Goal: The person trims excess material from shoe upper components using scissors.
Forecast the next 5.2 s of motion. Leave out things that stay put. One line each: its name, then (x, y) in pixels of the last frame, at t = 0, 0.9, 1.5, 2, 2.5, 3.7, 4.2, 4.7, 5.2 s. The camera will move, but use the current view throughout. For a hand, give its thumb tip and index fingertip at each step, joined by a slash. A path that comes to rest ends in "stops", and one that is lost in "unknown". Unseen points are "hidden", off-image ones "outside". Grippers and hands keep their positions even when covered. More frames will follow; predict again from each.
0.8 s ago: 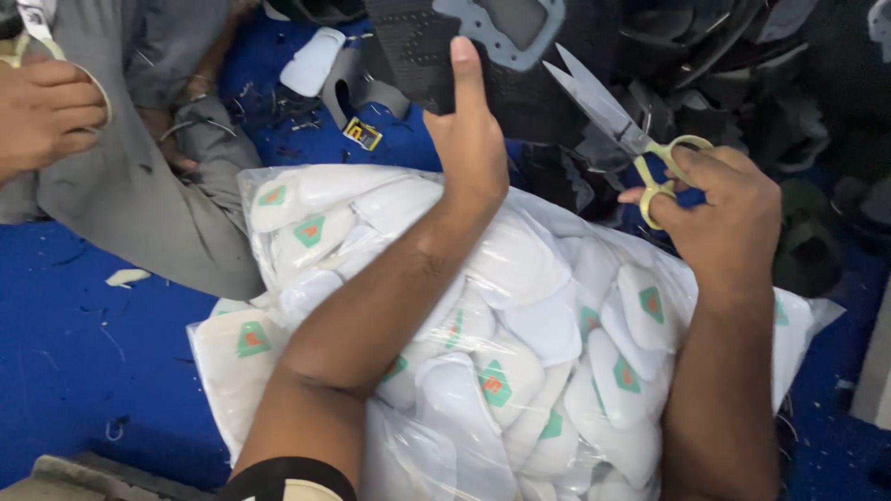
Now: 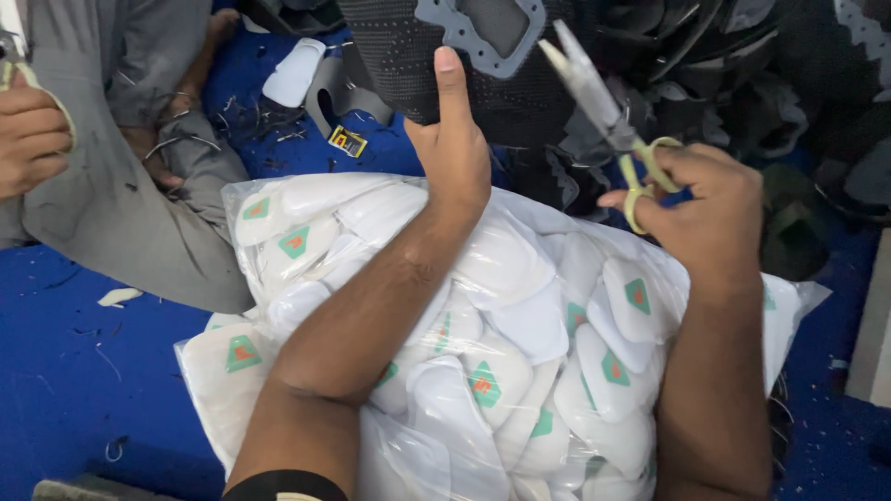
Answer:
yellow-handled scissors: (622, 135) (695, 106) (723, 135) (736, 126) (623, 142) (738, 110) (618, 144) (630, 136) (646, 129)
black knit shoe upper with grey trim: (476, 58) (484, 58) (503, 63) (552, 80) (549, 86) (581, 120) (496, 86) (509, 98) (506, 90)
left hand: (443, 59)/(456, 36) (449, 61)/(462, 43) (470, 63)/(480, 44) (501, 75)/(511, 51) (507, 76)/(525, 56) (502, 71)/(572, 74) (415, 55)/(464, 24) (438, 57)/(473, 28) (424, 52)/(479, 25)
right hand: (617, 189)/(652, 157) (648, 166)/(675, 144) (638, 164)/(674, 162) (647, 180)/(690, 140) (602, 186)/(653, 163) (667, 150)/(671, 148) (582, 199)/(645, 179) (598, 183)/(659, 179) (613, 178)/(672, 166)

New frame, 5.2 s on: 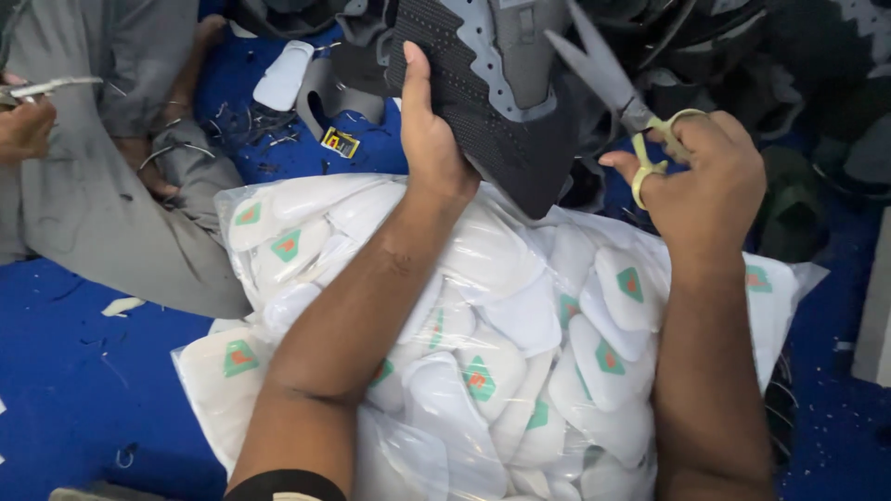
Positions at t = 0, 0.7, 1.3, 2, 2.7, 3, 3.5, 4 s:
yellow-handled scissors: (638, 116) (648, 118) (649, 115) (651, 116) (640, 128) (627, 135) (659, 118) (641, 134)
black knit shoe upper with grey trim: (494, 84) (517, 93) (508, 97) (525, 103) (529, 101) (527, 106) (530, 105) (520, 87)
left hand: (409, 50)/(464, 20) (432, 49)/(489, 24) (421, 53)/(474, 27) (452, 50)/(501, 33) (513, 88)/(520, 63) (502, 84)/(518, 64) (518, 93)/(528, 73) (479, 69)/(492, 45)
right hand: (607, 167)/(666, 151) (626, 162)/(681, 143) (632, 163)/(685, 145) (626, 162)/(680, 145) (610, 181)/(653, 161) (596, 199)/(619, 177) (633, 165)/(688, 158) (624, 177)/(669, 164)

